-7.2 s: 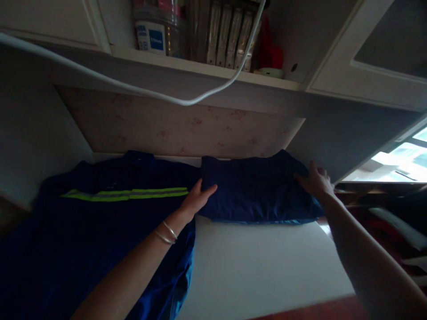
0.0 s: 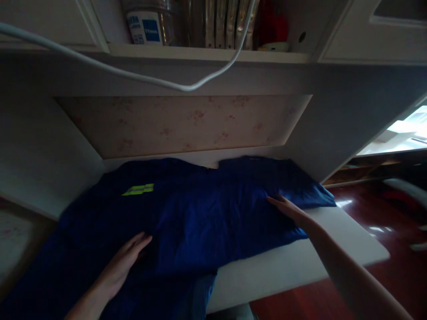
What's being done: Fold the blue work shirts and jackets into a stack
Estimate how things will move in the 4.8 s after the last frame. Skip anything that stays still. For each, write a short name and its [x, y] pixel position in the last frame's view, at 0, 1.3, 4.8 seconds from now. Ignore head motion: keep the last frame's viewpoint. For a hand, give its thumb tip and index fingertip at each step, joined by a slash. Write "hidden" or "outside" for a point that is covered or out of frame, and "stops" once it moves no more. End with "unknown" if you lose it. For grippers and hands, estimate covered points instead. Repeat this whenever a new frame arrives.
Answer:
navy jacket with reflective stripe: [213, 218] [269, 179] [287, 185]
navy jacket with reflective stripe: [90, 236] [90, 236] [195, 227]
left hand: [149, 233]/[145, 229] [223, 177]/[216, 175] [113, 194]/[112, 190]

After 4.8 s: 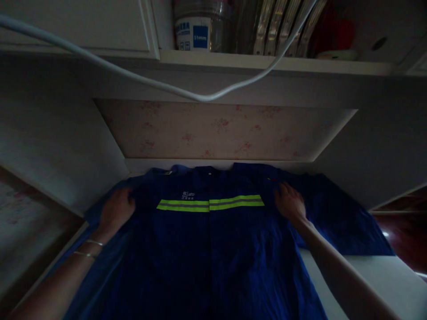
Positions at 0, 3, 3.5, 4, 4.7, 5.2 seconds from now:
navy jacket with reflective stripe: [210, 244] hidden [222, 290] [225, 274] [264, 286] [303, 275]

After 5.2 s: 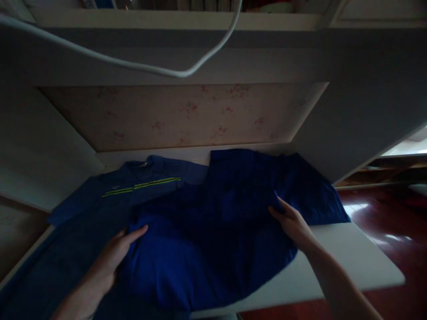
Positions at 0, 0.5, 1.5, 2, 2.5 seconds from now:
navy jacket with reflective stripe: [210, 244] [272, 186] [248, 206] stops
lighter blue short-sleeved work shirt: [97, 231] [97, 231] [113, 250] [162, 243] [185, 239]
right hand: [267, 206]/[264, 195] [334, 163]/[347, 148] [179, 195]/[188, 185] [202, 165]/[211, 147] [251, 174]/[258, 165]

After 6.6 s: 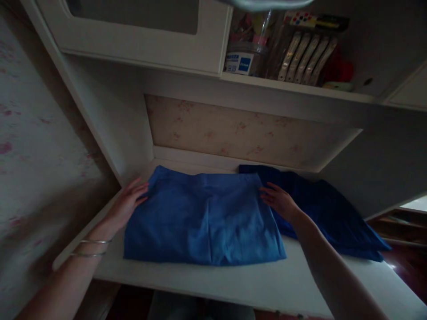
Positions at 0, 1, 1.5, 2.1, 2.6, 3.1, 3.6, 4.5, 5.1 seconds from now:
lighter blue short-sleeved work shirt: [206, 219] [251, 190] [308, 203] [308, 203] [308, 203] [308, 203] [308, 203] [308, 203] [295, 202]
left hand: [145, 191]/[144, 182] [220, 170]/[215, 166] [237, 209]/[231, 208] [182, 253]/[183, 249] [183, 255]/[185, 248] [183, 254]/[185, 248] [183, 255]/[185, 249] [222, 211]/[220, 212] [244, 181]/[245, 185]
right hand: [267, 191]/[265, 186] [297, 172]/[294, 168] [318, 209]/[317, 204] [250, 241]/[244, 240] [250, 240]/[245, 241] [249, 240]/[244, 240] [249, 240]/[244, 240] [297, 182]/[296, 182] [342, 199]/[342, 202]

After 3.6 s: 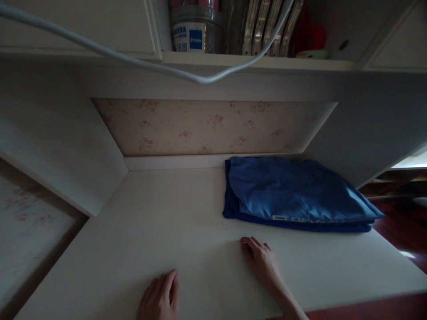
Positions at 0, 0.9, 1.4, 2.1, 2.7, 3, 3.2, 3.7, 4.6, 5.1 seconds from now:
navy jacket with reflective stripe: [287, 225] [287, 225] [287, 225] [287, 225] [287, 225] [287, 225] [287, 225] [287, 225] [287, 225] [286, 185]
lighter blue short-sleeved work shirt: [297, 191] [297, 191] [285, 190] [275, 254] [274, 249] [234, 248] [181, 253] [157, 249] [161, 223] [161, 223]
left hand: [174, 282]/[176, 273] [210, 221]/[209, 221] [231, 177]/[233, 182] [212, 235]/[205, 240] [240, 201]/[240, 200] [173, 186]/[171, 188] [106, 189]/[109, 186] [163, 190]/[161, 183] [162, 183]/[158, 178] [159, 182]/[155, 180]
right hand: [245, 243]/[240, 243] [284, 168]/[283, 168] [328, 176]/[328, 179] [346, 255]/[339, 256] [315, 212]/[311, 204] [277, 197]/[276, 197] [241, 186]/[241, 187] [227, 191]/[229, 182] [235, 168]/[238, 164] [240, 160]/[240, 157]

